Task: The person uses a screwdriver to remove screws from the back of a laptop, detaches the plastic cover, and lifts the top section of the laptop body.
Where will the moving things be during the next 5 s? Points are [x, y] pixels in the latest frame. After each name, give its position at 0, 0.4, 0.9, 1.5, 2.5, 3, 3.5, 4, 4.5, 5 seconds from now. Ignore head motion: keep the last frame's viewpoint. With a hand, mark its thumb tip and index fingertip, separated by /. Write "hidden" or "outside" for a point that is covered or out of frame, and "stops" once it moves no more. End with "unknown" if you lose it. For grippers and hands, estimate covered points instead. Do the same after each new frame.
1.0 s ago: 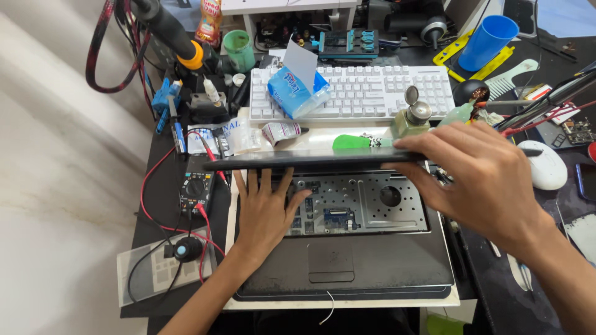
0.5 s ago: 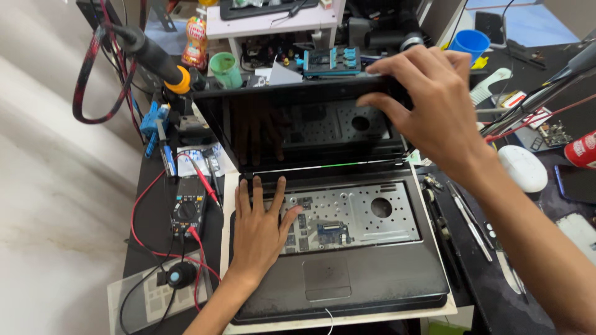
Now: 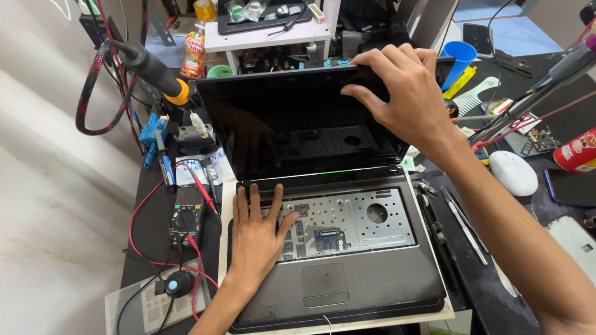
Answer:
black laptop screen lid: [315, 121] [312, 145] [316, 125] [328, 123] stops
gray laptop palm-rest top cover: [331, 247] [331, 247] [331, 247] [331, 247] [332, 245] [336, 246] [337, 244] [334, 244] [341, 243] [344, 239]
left hand: [297, 215]/[279, 185] [295, 210]/[280, 185] [293, 208]/[280, 185] [267, 208]/[264, 191] [249, 206]/[251, 190] [248, 210]/[250, 191] [251, 205]/[253, 188] [251, 208]/[252, 188] stops
right hand: [344, 94]/[359, 66] [355, 125]/[380, 107] [354, 82]/[367, 77] [403, 194]/[412, 164] [408, 206]/[412, 198] [411, 211]/[399, 198] [416, 212]/[405, 190] [414, 216]/[397, 201] [424, 221]/[421, 187] [443, 213]/[420, 184]

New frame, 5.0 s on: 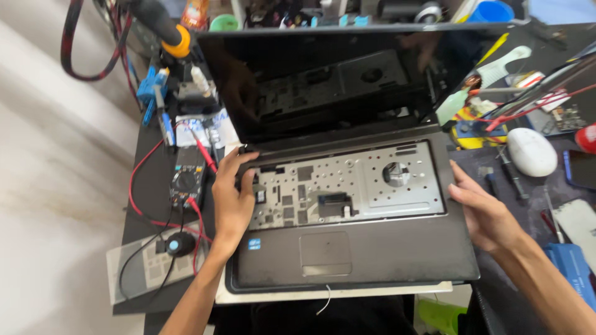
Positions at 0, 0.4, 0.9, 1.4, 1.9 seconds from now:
gray laptop palm-rest top cover: [346, 209] [353, 207] [356, 210] [356, 212] [361, 216]
left hand: [250, 172]/[253, 154] [250, 164]/[251, 146] [250, 161]/[246, 140] [254, 163]/[255, 144] [259, 166]/[268, 143]
right hand: [454, 190]/[432, 159] [464, 188]/[436, 148] [458, 198]/[437, 167] [458, 184]/[441, 179] [464, 198]/[454, 189]

